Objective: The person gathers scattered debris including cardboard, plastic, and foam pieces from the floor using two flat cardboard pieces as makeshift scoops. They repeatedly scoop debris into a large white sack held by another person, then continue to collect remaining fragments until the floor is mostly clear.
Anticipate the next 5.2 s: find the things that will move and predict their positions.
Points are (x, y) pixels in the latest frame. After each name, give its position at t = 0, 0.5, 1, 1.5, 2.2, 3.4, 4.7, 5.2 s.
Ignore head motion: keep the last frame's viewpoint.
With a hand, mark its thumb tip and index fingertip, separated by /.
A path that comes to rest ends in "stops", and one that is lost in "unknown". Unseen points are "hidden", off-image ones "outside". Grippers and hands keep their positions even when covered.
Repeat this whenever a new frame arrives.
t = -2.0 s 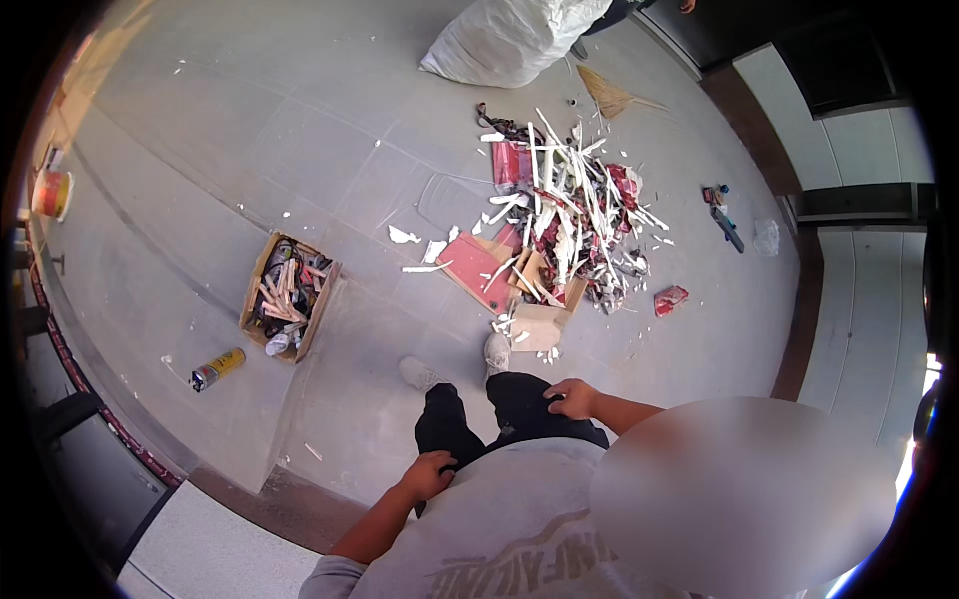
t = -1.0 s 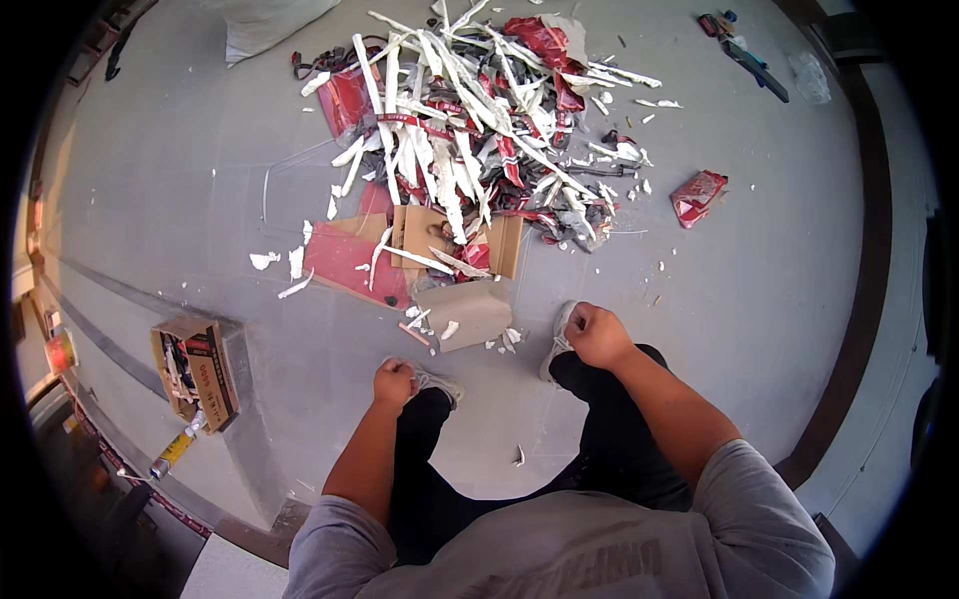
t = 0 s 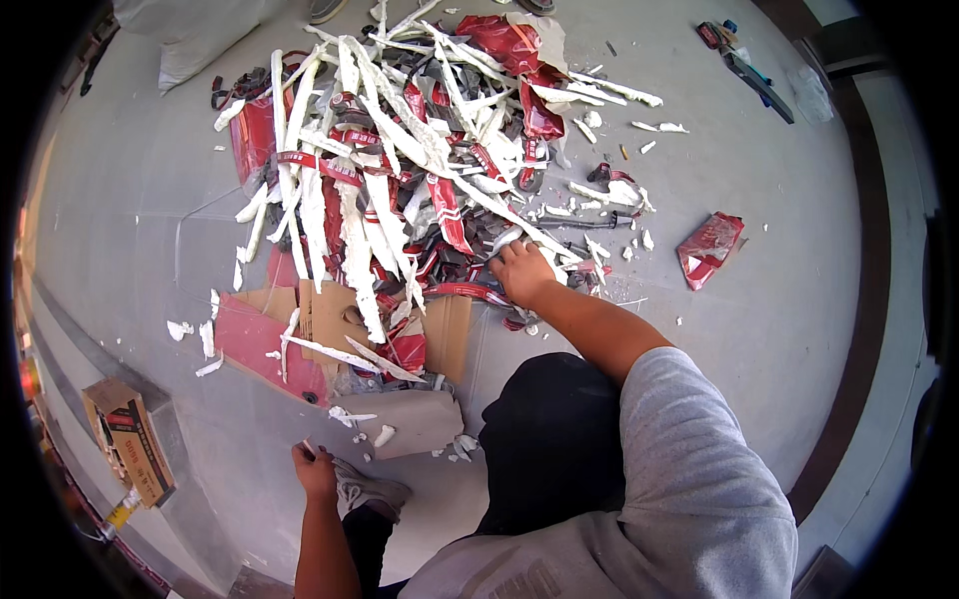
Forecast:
folded brown cardboard: (375, 329) (375, 329) (375, 329) (375, 329) (375, 329) (386, 317) (429, 148) (261, 226)
beige paperboard sheet with red back: (402, 422) (402, 422) (402, 422) (402, 422) (402, 422) (402, 422) (380, 406) (450, 294)
bunch of pale wooden shims: (307, 451) (323, 452) (329, 429) (400, 345) (394, 395) (391, 411) (338, 390) (311, 369)
left hand: (322, 452)/(313, 444) (334, 456)/(327, 448) (342, 435)/(337, 426) (394, 346)/(401, 347) (380, 380)/(391, 370) (410, 401)/(404, 397) (347, 398)/(323, 377) (323, 366)/(303, 346)
right hand: (506, 277)/(500, 268) (615, 271)/(627, 267) (602, 262)/(608, 261) (445, 367)/(441, 332) (403, 355)/(404, 360) (459, 341)/(463, 325) (533, 160)/(554, 135) (477, 250)/(474, 247)

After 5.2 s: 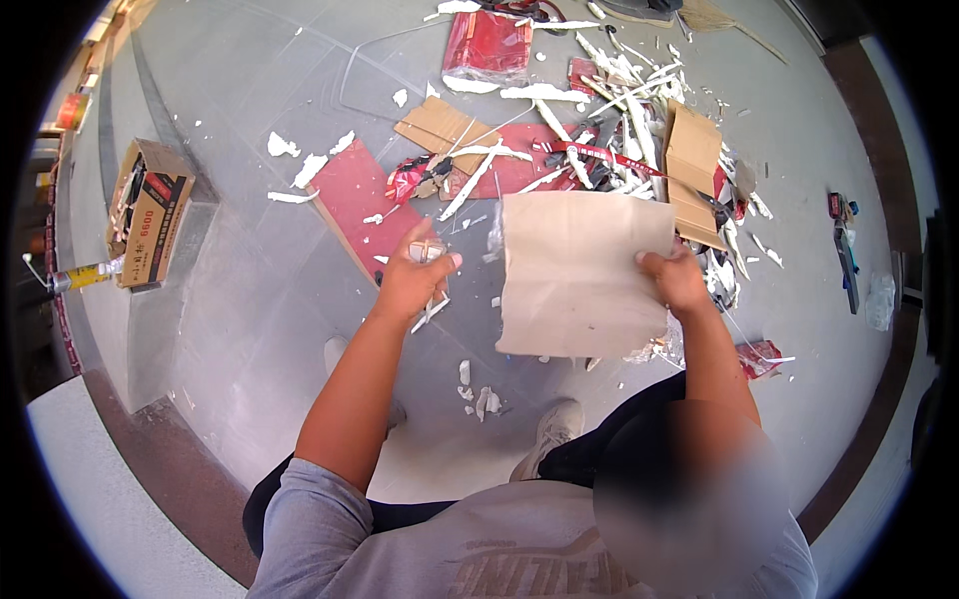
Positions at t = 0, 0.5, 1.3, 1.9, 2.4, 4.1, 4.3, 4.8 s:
beige paperboard sheet with red back: (584, 274) (680, 197) (661, 187) stops
rectangular red cardboard panel: (369, 211) (381, 212) (595, 208) (560, 209) stops
bunch of pale wooden shims: (429, 256) (387, 262) (566, 277) (237, 198) (125, 157) hidden hidden hidden
bundle of plywood wedges: hidden hidden hidden hidden hidden (610, 75) (617, 87) (597, 101)
left hand: (455, 260)/(436, 233) (407, 262)/(360, 260) (575, 286)/(565, 260) (248, 213)/(233, 199) (121, 162)/(104, 150) (294, 476)/(285, 474) (288, 465)/(280, 463) (286, 452)/(286, 450)
right hand: (641, 254)/(634, 251) (707, 251)/(730, 242) (628, 252)/(632, 240) (654, 260)/(652, 258) (587, 298)/(608, 290) (611, 83)/(618, 74) (615, 87)/(622, 85) (596, 112)/(604, 107)

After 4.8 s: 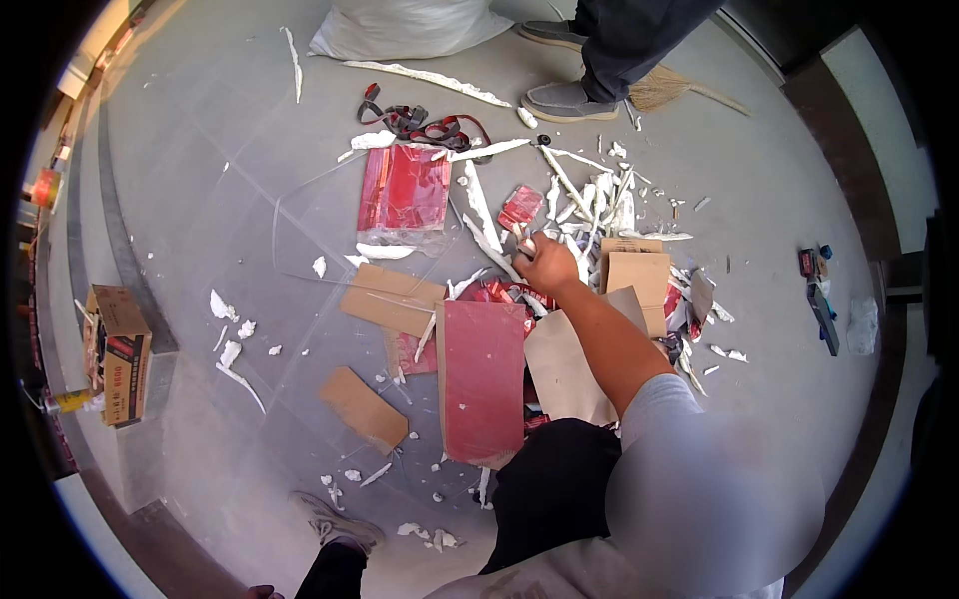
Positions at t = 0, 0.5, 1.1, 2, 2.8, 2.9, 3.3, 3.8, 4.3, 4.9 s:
beige paperboard sheet with red back: (572, 362) (572, 362) (573, 392) (605, 347) stops
rectangular red cardboard panel: (482, 382) (482, 382) (436, 449) (408, 486) stops
bundle of plywood wedges: (524, 243) (605, 278) (501, 364) (625, 299) (586, 299) (587, 299) (596, 289) (630, 248) (611, 215) (614, 241)
crumpled gray film strip: hidden hidden hidden (569, 295) (569, 295) (569, 295) (569, 286) (574, 255) (568, 250) (583, 259)
left hand: (275, 595)/(274, 590) (262, 574)/(260, 566) (263, 579)/(262, 570) (261, 577)/(261, 568) (260, 572)/(260, 563) (258, 572)/(258, 563) (259, 571)/(258, 561) (262, 578)/(260, 568) (268, 582)/(269, 576) (277, 589)/(272, 580)
right hand: (523, 258)/(534, 247) (604, 268)/(596, 259) (509, 379)/(499, 360) (616, 309)/(622, 305) (586, 316)/(595, 304) (587, 311)/(593, 297) (594, 304)/(605, 290) (622, 256)/(630, 248) (612, 226)/(619, 216) (612, 247)/(618, 238)

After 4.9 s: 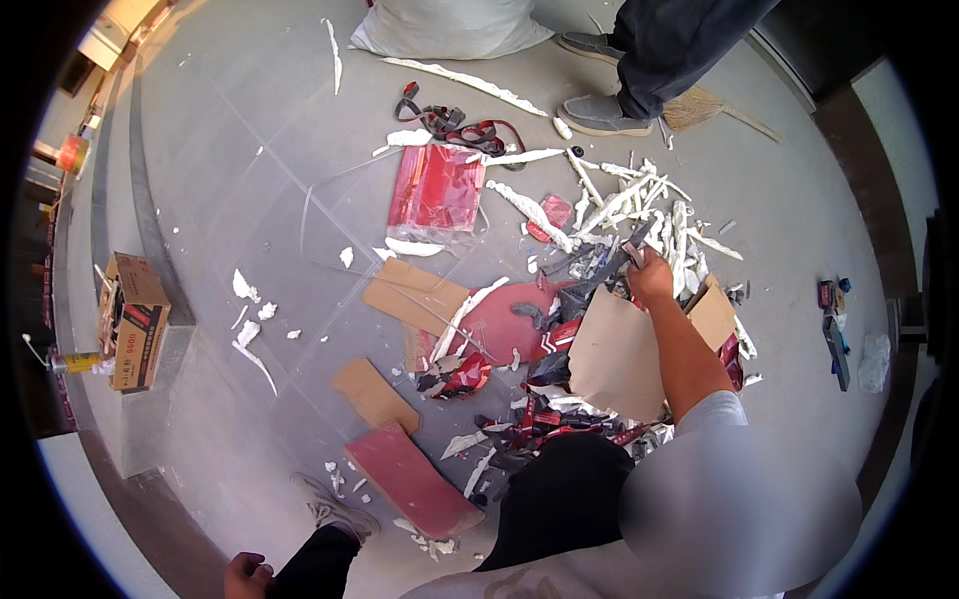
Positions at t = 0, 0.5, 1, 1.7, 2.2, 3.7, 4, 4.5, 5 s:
bundle of plywood wedges: (634, 256) (675, 267) (625, 328) (396, 494) (387, 494) (342, 483) (229, 373) (118, 296) hidden
crumpled gray film strip: (602, 271) (618, 302) (603, 298) (421, 379) (401, 376) stops
left hand: (266, 569)/(262, 559) (269, 540)/(259, 514) (288, 522)/(282, 488) (365, 434)/(381, 406) (366, 512)/(379, 482) (342, 493)/(374, 460) (216, 372)/(245, 335) (102, 284)/(116, 289) (284, 392)/(288, 364)
right hand: (632, 261)/(638, 253) (667, 292)/(677, 283) (603, 352)/(627, 311) (377, 513)/(429, 487) (372, 479)/(387, 471) (339, 474)/(394, 438) (408, 487)/(432, 435) (385, 480)/(395, 459) (447, 483)/(478, 472)

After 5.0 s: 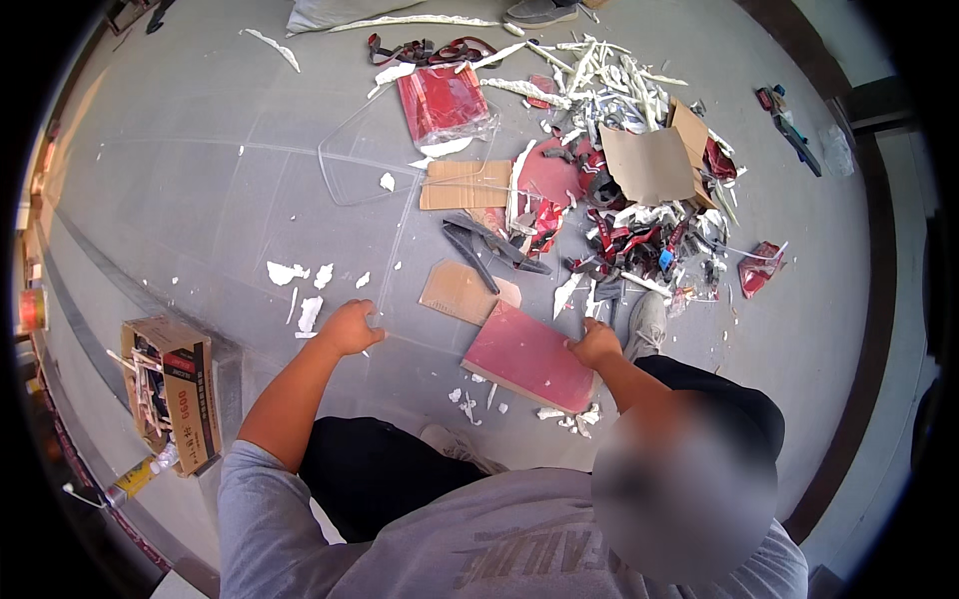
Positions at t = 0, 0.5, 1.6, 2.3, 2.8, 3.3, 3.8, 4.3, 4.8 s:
beige paperboard sheet with red back: (647, 163) (647, 163) (647, 163) (647, 163) (647, 163) (647, 163) (647, 163) (647, 163) (591, 153)
rectangular red cardboard panel: (530, 356) (549, 342) (680, 142) stops
small brown cardboard flap: (462, 294) (486, 294) (575, 332) (580, 306) (583, 296) stops
white plastic packing strap: (319, 147) (319, 147) (319, 147) (314, 141) (322, 167) (549, 206) (674, 194) (740, 196) (642, 148)
red packaging with clear plastic: (445, 103) (445, 103) (445, 103) (445, 103) (445, 103) (445, 103) (443, 101) (419, 110) (552, 158)
left hand: (382, 337)/(371, 310) (455, 302)/(461, 266) (436, 184)/(439, 160) (410, 183)/(403, 174) (426, 229)/(417, 226) (496, 227)/(497, 219) (458, 141)/(454, 112) (412, 151)/(411, 151) (535, 184)/(533, 180)
right hand: (568, 343)/(586, 321) (581, 357)/(581, 347) (600, 331)/(602, 330) (613, 331)/(617, 332) (556, 308)/(566, 286) (648, 248)/(636, 259) (679, 243)/(652, 264) (703, 229)/(696, 247) (608, 164)/(605, 164)

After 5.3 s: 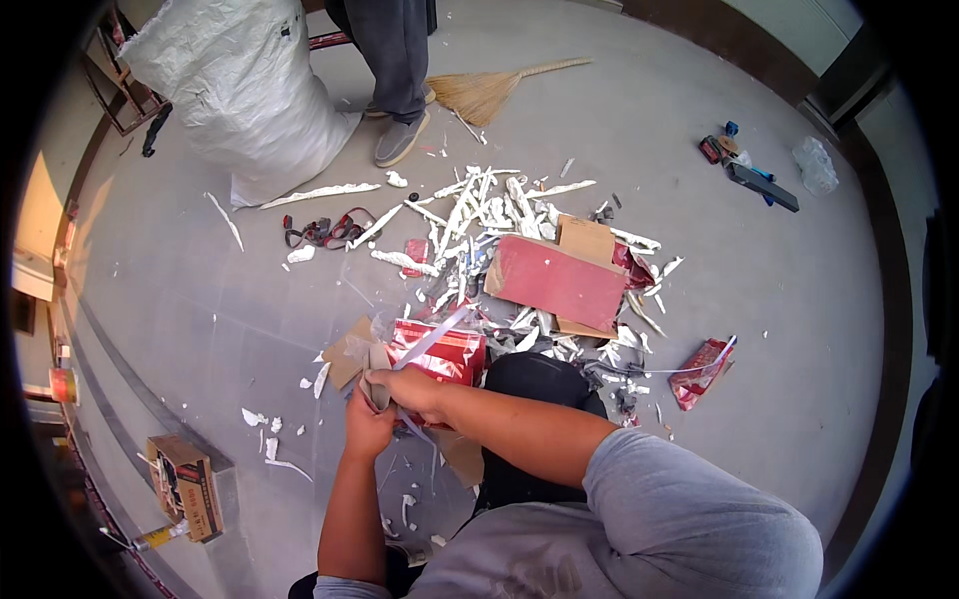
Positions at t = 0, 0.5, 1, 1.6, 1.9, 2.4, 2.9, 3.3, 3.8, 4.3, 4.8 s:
folded brown cardboard: (586, 249) (586, 249) (586, 249) (578, 266) (588, 232) (428, 295) (384, 355) (382, 340) (365, 357) (374, 364) (319, 426)
beige paperboard sheet with red back: (435, 355) (393, 380) (403, 343) (417, 388) hidden hidden hidden hidden hidden hidden hidden
rectangular red cardboard panel: (556, 280) (557, 275) (409, 296) (418, 337) (419, 336) (408, 337) (369, 356) (336, 372) (303, 387) (328, 383) hidden
white plastic packing strap: (423, 347) (400, 375) (376, 325) (286, 327) (290, 313) (334, 280) hidden hidden hidden (288, 355) hidden
crumpled red wrapper: (700, 373) (700, 373) (700, 373) (700, 373) (700, 373) (700, 373) (700, 373) (704, 364) (520, 280) (368, 387) (313, 458)
small red and white wrapper: (635, 268) (635, 268) (635, 268) (635, 268) (635, 268) (635, 268) (626, 266) (615, 273) stops
left hand: (396, 403)/(375, 374) (354, 390)/(345, 376) (393, 346)/(387, 335) (392, 351)/(379, 341) (397, 347)/(384, 334) (434, 330)/(435, 321) (342, 371)/(329, 364) (339, 357)/(340, 351) (343, 385)/(331, 372) (373, 391)/(376, 386) (305, 465)/(298, 452)
right hand: (364, 380)/(367, 396) (544, 301)/(560, 262) (453, 336)/(440, 303) (535, 287)/(575, 261) (572, 277)/(590, 243) (448, 363)/(427, 325) (628, 288)/(645, 276) (711, 363)/(715, 362) (550, 294)/(541, 266) (388, 395)/(373, 366) (443, 348)/(419, 315)

